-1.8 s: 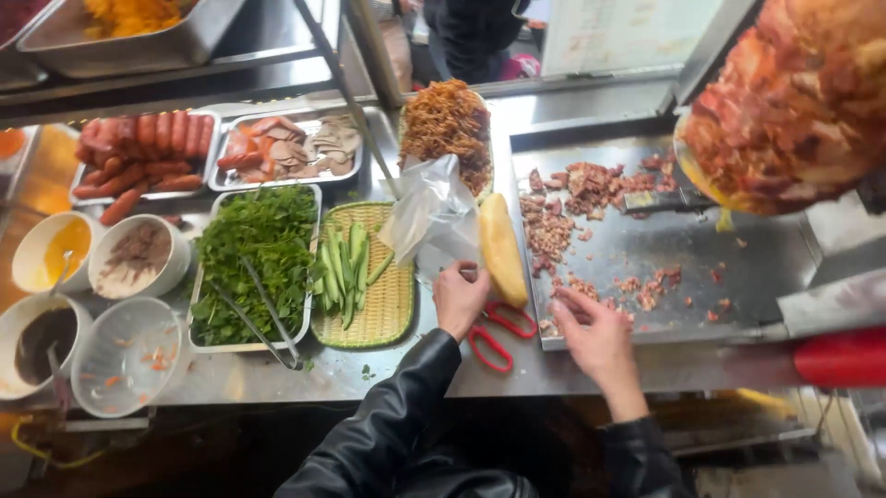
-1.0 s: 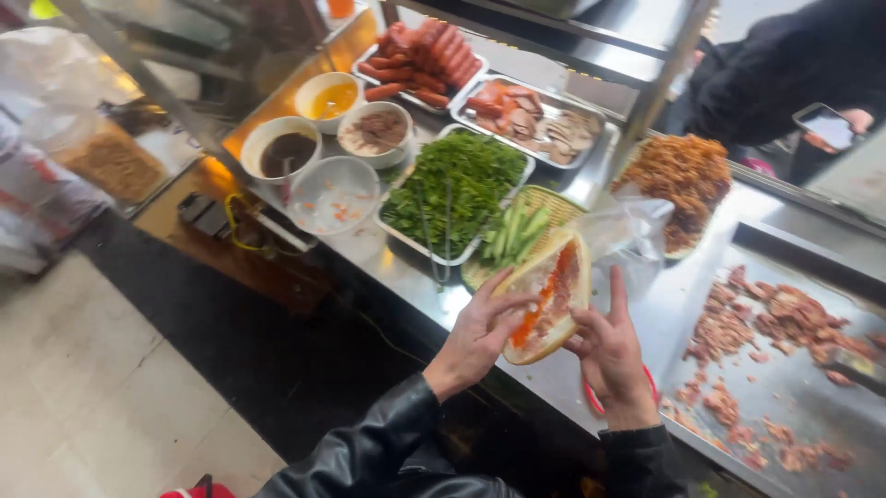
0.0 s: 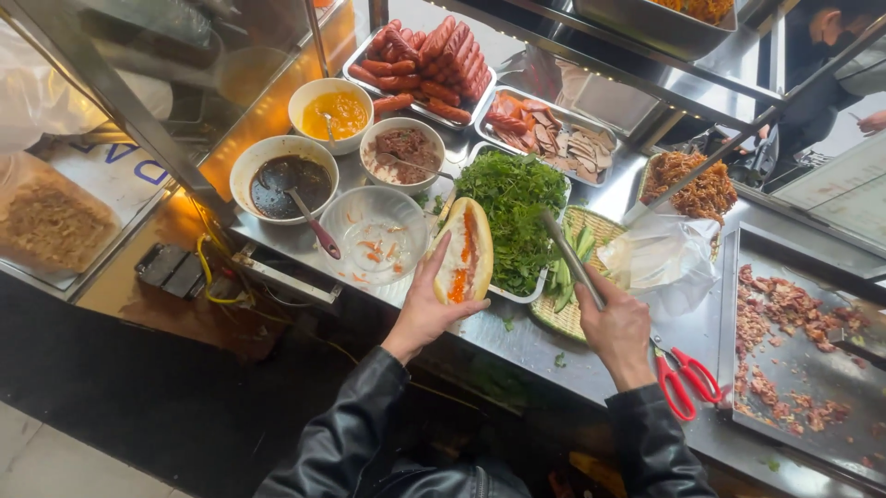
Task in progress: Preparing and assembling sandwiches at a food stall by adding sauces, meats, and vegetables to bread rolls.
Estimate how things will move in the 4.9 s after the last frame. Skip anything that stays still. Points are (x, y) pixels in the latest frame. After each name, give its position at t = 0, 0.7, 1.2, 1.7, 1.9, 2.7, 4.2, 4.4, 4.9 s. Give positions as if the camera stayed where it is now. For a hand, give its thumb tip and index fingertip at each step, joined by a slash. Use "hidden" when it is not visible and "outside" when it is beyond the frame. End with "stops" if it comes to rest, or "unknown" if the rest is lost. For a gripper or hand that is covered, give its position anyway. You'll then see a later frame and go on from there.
split bread roll: (464, 253) (466, 213) (485, 219) (482, 222) (481, 223) (493, 216) (522, 239) (536, 244) (520, 240)
metal tongs: (572, 260) (562, 247) (570, 246) (581, 237) (572, 253) (539, 243) (627, 313) (610, 292) (591, 251)
bunch of green herbs: hidden (470, 239) (486, 251) (484, 250) (483, 251) (501, 247) (520, 266) (535, 272) (521, 269)
bunch of green herbs: hidden hidden hidden hidden (529, 210) (496, 192) (526, 226) (541, 229) (526, 230)
cucumber strip: hidden hidden hidden hidden hidden hidden hidden (574, 225) (521, 216)
left hand: (491, 307)/(445, 229) (506, 263)/(433, 185) (510, 270)/(460, 196) (508, 278)/(457, 193) (510, 278)/(456, 193) (533, 273)/(457, 185) (539, 294)/(495, 205) (553, 302)/(512, 214) (543, 300)/(490, 210)
right hand: (577, 290)/(583, 270) (563, 286)/(583, 255) (570, 273)/(577, 250) (589, 270)/(596, 244) (575, 279)/(580, 257) (549, 281)/(557, 245) (629, 343)/(636, 323) (609, 328)/(619, 306) (593, 271)/(599, 255)

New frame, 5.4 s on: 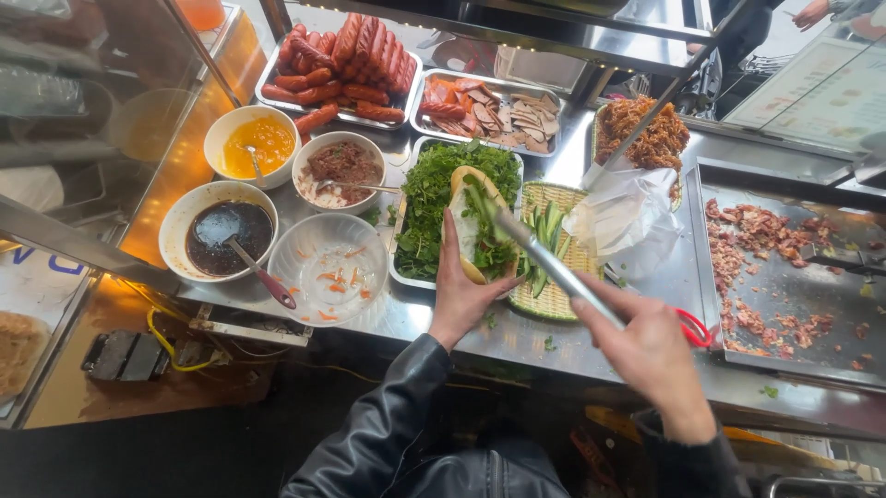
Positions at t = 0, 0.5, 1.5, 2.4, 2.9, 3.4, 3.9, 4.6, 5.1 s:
split bread roll: (482, 225) (463, 190) (443, 130) (441, 128) (431, 130) (418, 135) (273, 146) (226, 136) (250, 124)
metal tongs: (556, 268) (550, 149) (526, 141) (512, 99) (518, 94) (496, 170) (410, 110) (349, 48) (393, 107)
bunch of green herbs: (491, 255) (476, 219) (462, 155) (459, 149) (449, 154) hidden hidden hidden hidden
bunch of green herbs: (479, 205) (458, 174) (439, 129) hidden hidden hidden hidden hidden hidden
cucumber strip: (478, 202) (454, 166) hidden hidden hidden hidden hidden hidden hidden
cucumber strip: (491, 217) (465, 218) (453, 157) (447, 159) (437, 164) hidden hidden hidden hidden
brownish pork roll slice: hidden hidden (435, 111) (437, 106) (430, 108) (414, 113) (265, 120) (220, 113) (246, 102)
pale pork roll slice: hidden hidden hidden (437, 129) (427, 132) (411, 132) (260, 138) (213, 130) (241, 119)
orange-edged ham slice: hidden hidden hidden hidden hidden (422, 164) (285, 169) (234, 160) (257, 148)
left hand: (524, 280)/(440, 202) (508, 233)/(412, 170) (489, 168)/(400, 122) (482, 162)/(401, 117) (472, 171)/(391, 119) (460, 175)/(370, 125) (344, 185)/(225, 142) (275, 175)/(189, 130) (296, 168)/(215, 117)
right hand: (572, 310)/(578, 280) (556, 170)/(559, 155) (539, 169)/(544, 153) (522, 118)/(523, 103) (521, 100)/(518, 90) (527, 186)/(508, 165) (437, 120)/(428, 107) (358, 69)/(367, 55) (399, 125)/(401, 110)

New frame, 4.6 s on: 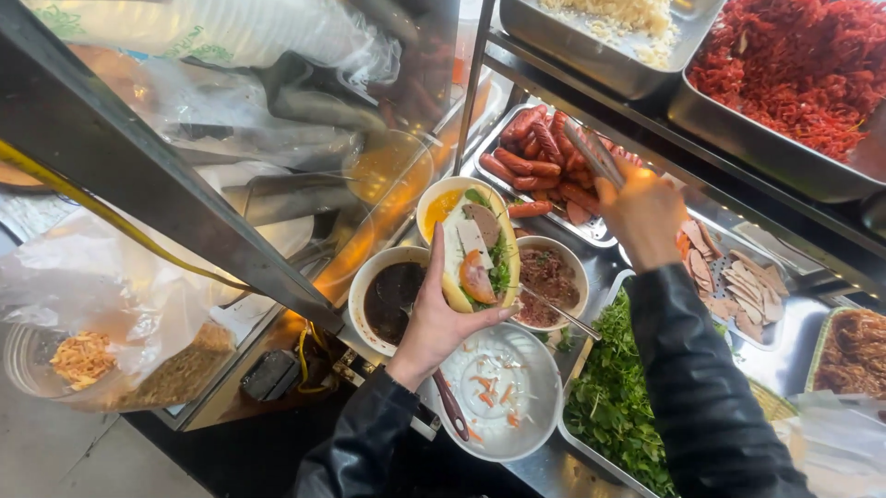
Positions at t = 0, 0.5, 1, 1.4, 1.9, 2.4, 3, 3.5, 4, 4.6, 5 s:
split bread roll: (479, 249) (496, 232) (497, 228) (498, 232) (495, 224) (506, 227) (730, 366) outside outside outside outside
metal tongs: (597, 158) (622, 239) (620, 240) (622, 254) (617, 238) (642, 250) outside outside outside outside outside
brownish pork roll slice: (483, 224) (501, 209) hidden hidden hidden hidden hidden hidden hidden hidden hidden
pale pork roll slice: (469, 238) (489, 223) (490, 221) (490, 223) hidden hidden hidden hidden hidden hidden hidden
orange-edged ham slice: (476, 277) (492, 259) (498, 256) (498, 257) (496, 252) (506, 260) (714, 415) outside outside hidden hidden
pink sausage slice: hidden hidden (504, 200) (505, 203) (500, 194) (514, 200) (758, 332) outside hidden hidden hidden
pink sausage slice: hidden hidden hidden (577, 210) (487, 220) (499, 225) (724, 355) outside outside outside hidden
pink sausage slice: hidden hidden hidden hidden hidden (504, 251) (717, 397) outside outside outside outside
left hand: (519, 318)/(439, 220) (529, 301)/(459, 206) (541, 288)/(458, 202) (538, 291)/(463, 204) (537, 280)/(453, 196) (532, 284)/(465, 201) (739, 455)/(683, 307) outside outside outside outside
right hand: (599, 185)/(611, 168) (624, 263)/(627, 243) (628, 271)/(639, 250) (626, 283)/(634, 265) (620, 264)/(627, 244) (667, 283)/(664, 269) outside outside outside outside outside

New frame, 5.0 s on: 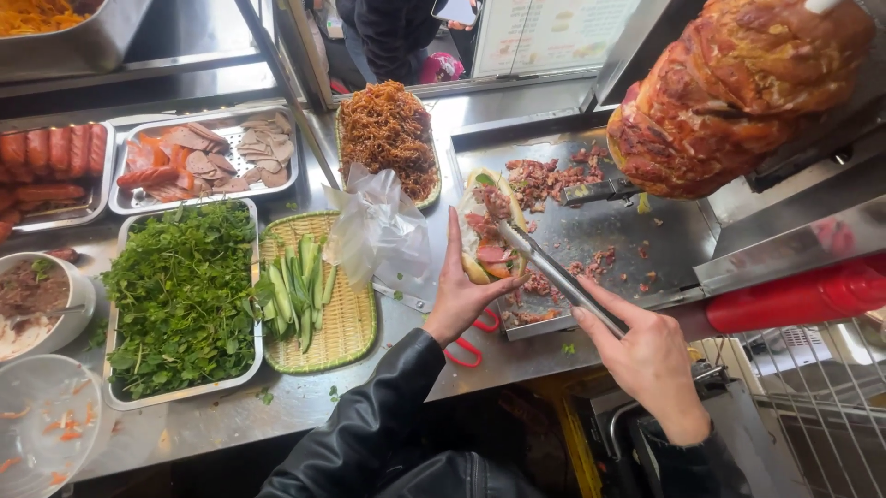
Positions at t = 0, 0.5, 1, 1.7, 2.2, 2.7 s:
split bread roll: (491, 228) (509, 246) (496, 274) (143, 465) outside outside
metal tongs: (556, 274) (582, 268) (567, 279) (279, 332) outside (39, 410)
clump of chopped roast meat: (491, 202) (507, 213) (492, 243) (112, 437) outside outside
left hand: (521, 280)/(448, 205) (532, 303)/(469, 221) (528, 336)/(446, 262) outside/(88, 466) outside outside
right hand: (578, 315)/(583, 278) (598, 306)/(603, 266) (585, 314)/(585, 274) (317, 369)/(311, 312) outside (57, 415)/(56, 385)

